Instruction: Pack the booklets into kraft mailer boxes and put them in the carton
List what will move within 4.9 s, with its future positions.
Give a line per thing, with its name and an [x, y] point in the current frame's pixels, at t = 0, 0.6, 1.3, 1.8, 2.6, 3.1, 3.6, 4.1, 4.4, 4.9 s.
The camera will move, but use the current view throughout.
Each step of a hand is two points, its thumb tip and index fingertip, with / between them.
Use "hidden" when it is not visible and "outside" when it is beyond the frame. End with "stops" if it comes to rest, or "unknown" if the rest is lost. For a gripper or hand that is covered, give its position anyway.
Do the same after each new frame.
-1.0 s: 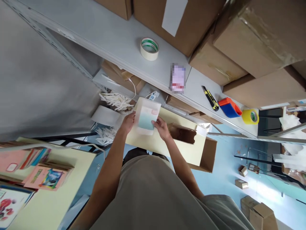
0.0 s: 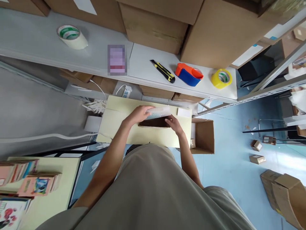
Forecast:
teal and white booklet in translucent sleeve: [158, 113] [159, 121] [153, 122] hidden hidden hidden hidden hidden hidden hidden
orange and blue tape dispenser: [189, 74] [189, 74] [189, 74] [189, 74] [189, 74] [189, 74] [189, 74] [188, 73] [183, 88] [155, 114]
left hand: [151, 114]/[155, 109] [152, 124]/[156, 120] [147, 127]/[144, 117] [146, 123]/[143, 114] [146, 125]/[146, 123] [145, 122]/[145, 123] [153, 109]/[153, 109] [176, 88]/[178, 89] [167, 105]/[167, 102] [149, 125]/[151, 123]
right hand: [164, 119]/[165, 116] [166, 119]/[166, 118] [166, 121]/[167, 119] [165, 123]/[169, 112] [169, 126]/[169, 126] [169, 126]/[168, 126] [175, 113]/[174, 111] [186, 79]/[189, 74] [180, 96]/[184, 95] [150, 119]/[153, 118]

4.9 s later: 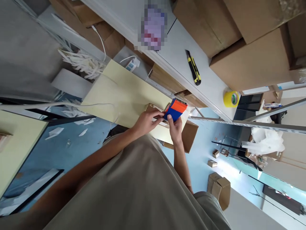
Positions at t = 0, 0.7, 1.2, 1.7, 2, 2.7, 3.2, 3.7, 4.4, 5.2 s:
kraft mailer box: [154, 112] [154, 112] [154, 112] [154, 112] [154, 112] [152, 113] [150, 113] [151, 113] [158, 118] [162, 119]
orange and blue tape dispenser: [175, 111] [155, 112] [149, 122] [151, 126] [163, 120] [161, 115] [161, 115] [159, 115] [167, 121] [188, 129]
left hand: [164, 118]/[165, 117] [143, 104]/[148, 98] [134, 108]/[138, 109] [140, 115]/[141, 119] [141, 107]/[140, 111] [148, 109]/[147, 112] [151, 121]/[151, 105] [153, 115]/[153, 112] [151, 118]/[149, 111] [151, 113]/[148, 113]
right hand: [169, 114]/[168, 113] [148, 117]/[157, 111] [143, 127]/[151, 122] [143, 128]/[157, 134] [155, 120]/[166, 127] [150, 115]/[163, 122] [150, 117]/[164, 121] [151, 116]/[162, 117] [162, 123]/[170, 122] [186, 129]/[189, 129]

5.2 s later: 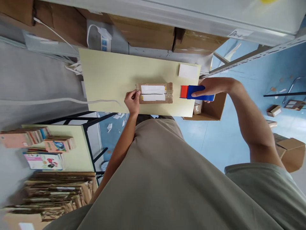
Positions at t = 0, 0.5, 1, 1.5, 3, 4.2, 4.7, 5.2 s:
kraft mailer box: [154, 93] [155, 93] [155, 93] [150, 97] [153, 94] [150, 85] stops
orange and blue tape dispenser: [196, 93] [188, 95] [179, 95] [195, 56] outside stops
left hand: [139, 89]/[139, 90] [138, 91]/[139, 92] [137, 88]/[138, 89] [181, 69]/[184, 52] [141, 92]/[142, 97] [135, 99]/[138, 96] [176, 77]/[176, 71] [177, 75]/[178, 71]
right hand: [186, 95]/[195, 92] [182, 98]/[191, 95] [178, 98]/[182, 98] [193, 71]/[199, 64] [166, 95]/[171, 92] [169, 102]/[168, 100] [194, 78]/[194, 78] unknown

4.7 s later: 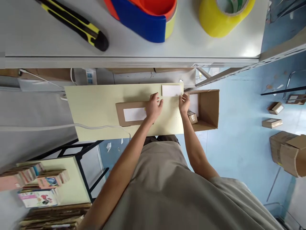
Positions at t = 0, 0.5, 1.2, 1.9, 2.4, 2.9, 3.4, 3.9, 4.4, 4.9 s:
white shipping label: [171, 91] [170, 91] [172, 90] [187, 91] [192, 107] [166, 121] [129, 137] [98, 145] [79, 145] [71, 145]
left hand: [160, 100]/[160, 93] [163, 95]/[163, 91] [174, 98]/[175, 92] [181, 100]/[181, 89] [178, 111]/[179, 107] [155, 133]/[153, 132] [118, 153]/[121, 150] [83, 162]/[91, 160] [63, 163]/[70, 162] [54, 164]/[64, 160]

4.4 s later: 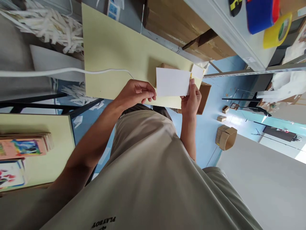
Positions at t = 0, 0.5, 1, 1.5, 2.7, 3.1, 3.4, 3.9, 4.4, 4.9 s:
white shipping label: [173, 82] [166, 80] [165, 80] [154, 90] [152, 86] [156, 88] [163, 92] [173, 88] [174, 86] [178, 87]
left hand: [156, 95]/[153, 97] [152, 93]/[147, 95] [152, 94]/[148, 95] [149, 91]/[146, 94] unknown
right hand: [193, 80]/[183, 87] [187, 77]/[179, 86] [186, 77]/[177, 85] [156, 83]/[158, 88] [162, 87]/[163, 94] [168, 88]/[168, 95] [165, 92]/[165, 96] [162, 95]/[164, 95] [181, 90]/[179, 95] [185, 90]/[182, 94]

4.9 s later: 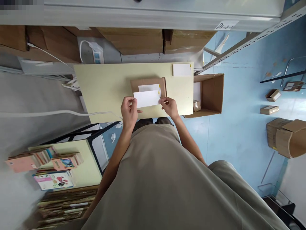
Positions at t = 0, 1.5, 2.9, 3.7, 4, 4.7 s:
white shipping label: [147, 98] [149, 90] stops
left hand: [138, 98]/[135, 101] [139, 90]/[139, 92] [140, 91]/[141, 93] [143, 94]/[139, 92] stops
right hand: [158, 98]/[160, 103] [160, 90]/[160, 94] [146, 97]/[148, 97] [140, 85]/[146, 94] [141, 93]/[146, 97] [143, 94]/[146, 97]

